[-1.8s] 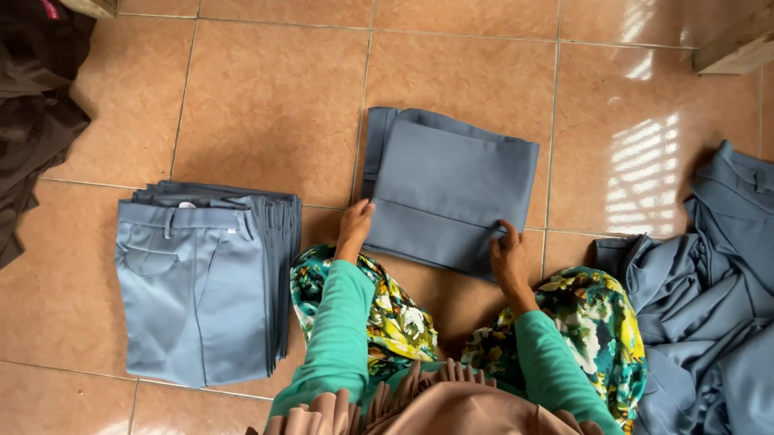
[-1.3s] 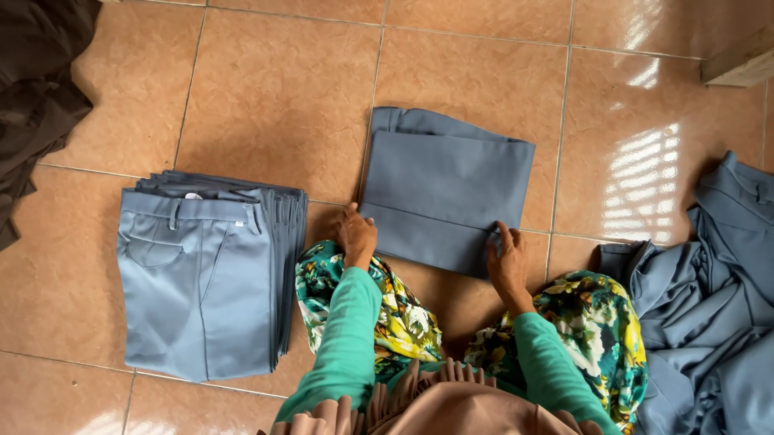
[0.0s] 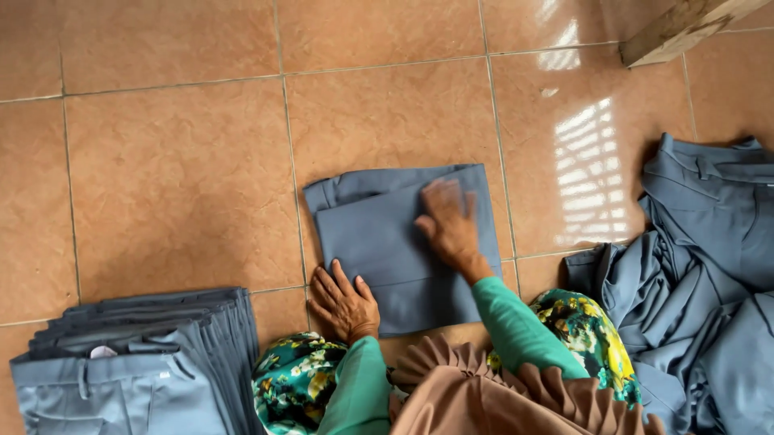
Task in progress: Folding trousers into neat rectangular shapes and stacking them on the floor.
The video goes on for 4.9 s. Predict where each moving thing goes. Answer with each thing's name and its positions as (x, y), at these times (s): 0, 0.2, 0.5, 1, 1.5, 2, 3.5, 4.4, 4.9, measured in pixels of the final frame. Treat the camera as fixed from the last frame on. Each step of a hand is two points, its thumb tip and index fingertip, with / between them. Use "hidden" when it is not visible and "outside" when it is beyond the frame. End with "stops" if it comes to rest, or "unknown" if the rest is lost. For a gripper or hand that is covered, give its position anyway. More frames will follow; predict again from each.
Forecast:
blue-grey trousers: (403, 248) (403, 247) (403, 246) (402, 246) (405, 242) (403, 295) (417, 326) outside outside
left hand: (357, 277)/(334, 261) (358, 277)/(335, 261) (359, 276)/(336, 260) (353, 273)/(331, 259) (361, 271)/(325, 269) (379, 336)/(336, 323) (379, 369)/(363, 336) outside outside
right hand: (423, 218)/(433, 188) (443, 196)/(454, 169) (442, 214)/(453, 185) (461, 264)/(470, 237) (440, 306)/(457, 258) (453, 328)/(443, 289) (487, 249)/(490, 256) (201, 371)/(215, 316) (201, 362)/(196, 313)

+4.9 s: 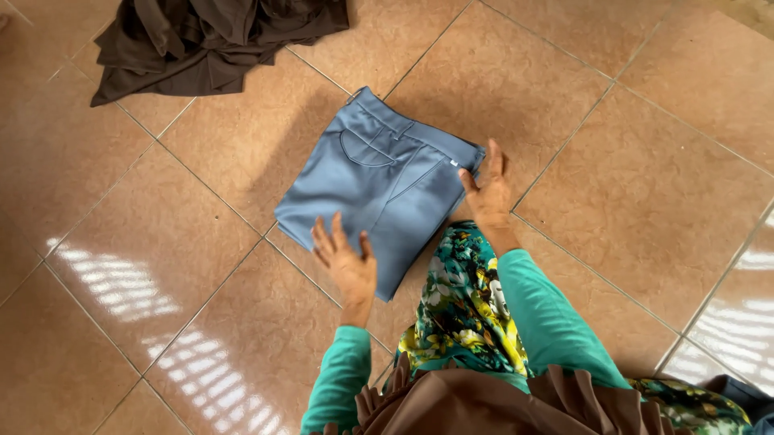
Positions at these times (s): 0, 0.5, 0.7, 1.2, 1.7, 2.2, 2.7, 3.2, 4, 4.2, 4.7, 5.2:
blue-grey trousers with flap pocket: outside outside outside outside outside outside outside outside (764, 369) (771, 360) (748, 337) (711, 300)
left hand: (365, 238)/(336, 215) (460, 205)/(449, 176) (516, 216)/(514, 188) (580, 250)/(586, 223) (708, 367)/(724, 347) outside outside outside/(731, 330) (696, 294)/(656, 295) (718, 270)/(675, 269) (697, 212)/(668, 218) (642, 180)/(626, 193)
right hand: (461, 173)/(494, 143) (484, 184)/(506, 152) (538, 205)/(568, 178) (615, 252)/(652, 237) (722, 367)/(766, 375) outside outside outside (745, 349)/(738, 340) outside (755, 372)/(765, 386) outside

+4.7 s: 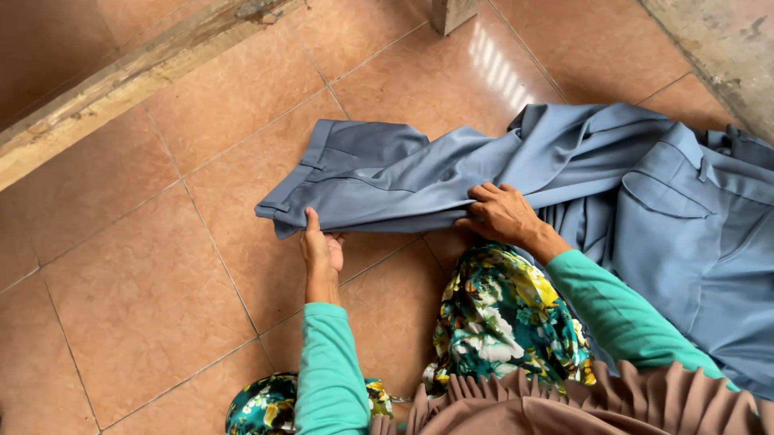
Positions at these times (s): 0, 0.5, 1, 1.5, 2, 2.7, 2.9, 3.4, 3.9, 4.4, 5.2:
blue-grey trousers with flap pocket: (453, 175) (416, 184) (365, 207) (307, 251) (298, 266) (189, 270) (256, 277) (284, 286) (278, 289) (277, 289) (317, 268)
left hand: (305, 204)/(316, 209) (265, 228)/(282, 231) (168, 289)/(185, 285) (214, 378)/(178, 401) (274, 281)/(309, 275) (42, 364)/(77, 336) (132, 368)/(163, 350) (252, 341)/(226, 342) (308, 323)/(292, 307) (309, 326)/(293, 308) (403, 277)/(393, 257)
right hand: (461, 222)/(478, 214) (491, 162)/(493, 164) (396, 216)/(397, 218) (334, 265)/(339, 265) (333, 295)/(341, 295) (365, 188)/(347, 184) (398, 246)/(398, 252) (425, 230)/(433, 221) (411, 234)/(424, 227) (403, 244)/(427, 227) (440, 208)/(435, 174)

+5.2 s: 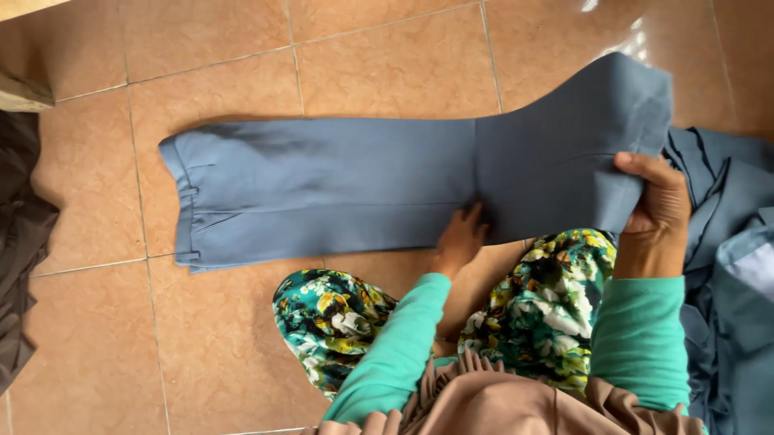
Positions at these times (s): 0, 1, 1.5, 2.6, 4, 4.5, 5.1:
blue-grey trousers with flap pocket: (405, 185) (366, 188) (405, 186) (414, 188) (404, 194) (402, 205) (270, 253)
left hand: (483, 225)/(477, 203) (366, 221)/(353, 206) (425, 232)/(421, 208) (361, 236)/(334, 227) (426, 258)/(429, 280) (397, 248)/(379, 241) (212, 279)/(212, 268)
right hand: (614, 161)/(617, 125) (512, 204)/(526, 189) (550, 175)/(547, 155) (459, 257)/(463, 222) (440, 264)/(440, 249) (453, 239)/(456, 249) (339, 161)/(355, 159)

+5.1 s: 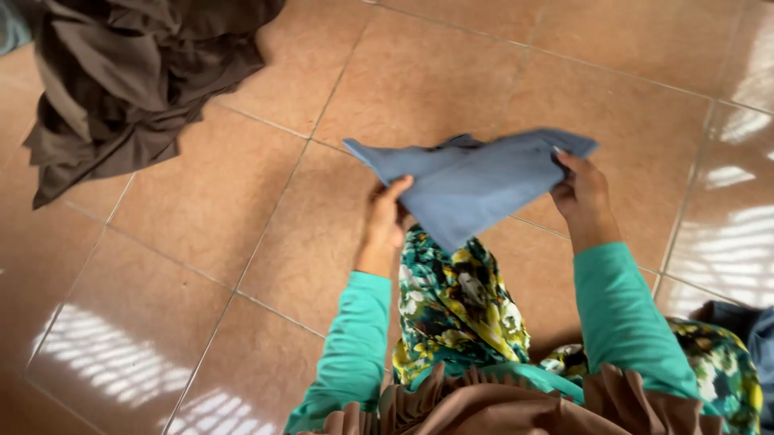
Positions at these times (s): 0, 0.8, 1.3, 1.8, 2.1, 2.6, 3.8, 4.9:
blue-grey trousers with flap pocket: (472, 184) (331, 210) (428, 192) stops
left hand: (414, 175)/(404, 170) (335, 279)/(309, 283) (350, 226)/(320, 214) (418, 193)/(397, 179) (450, 197)/(428, 176) (513, 208)/(495, 180) outside (716, 255)/(714, 241)
right hand: (556, 148)/(565, 156) (403, 196)/(417, 187) (402, 195)/(411, 166) (450, 199)/(466, 170) (482, 202)/(501, 176) (549, 226)/(573, 206) outside outside

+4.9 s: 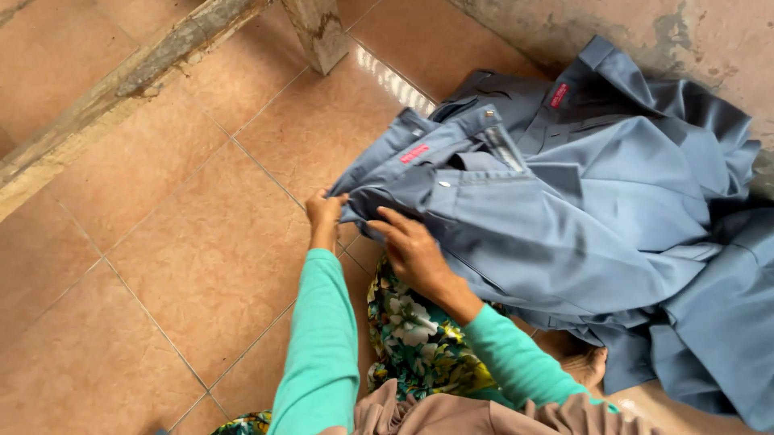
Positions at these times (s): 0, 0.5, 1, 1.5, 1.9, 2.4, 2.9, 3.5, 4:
blue-grey trousers with red label: (538, 217) (530, 210) (512, 231) (467, 238) (432, 239) (416, 239) (383, 243) (282, 198) (241, 255)
left hand: (351, 196)/(341, 191) (413, 232)/(406, 186) (356, 327)/(356, 317) (337, 295)/(333, 281) (328, 254)/(319, 242) (276, 236)/(267, 227) (226, 226)/(217, 217) (127, 225)/(86, 213) (114, 387)/(118, 375)
right hand: (387, 240)/(370, 222) (426, 213)/(424, 204) (448, 168)/(454, 163) (341, 177)/(334, 140) (285, 228)/(279, 209) (389, 212)/(384, 217) (398, 247)/(398, 234) (359, 121)/(361, 111) (304, 255)/(307, 250)

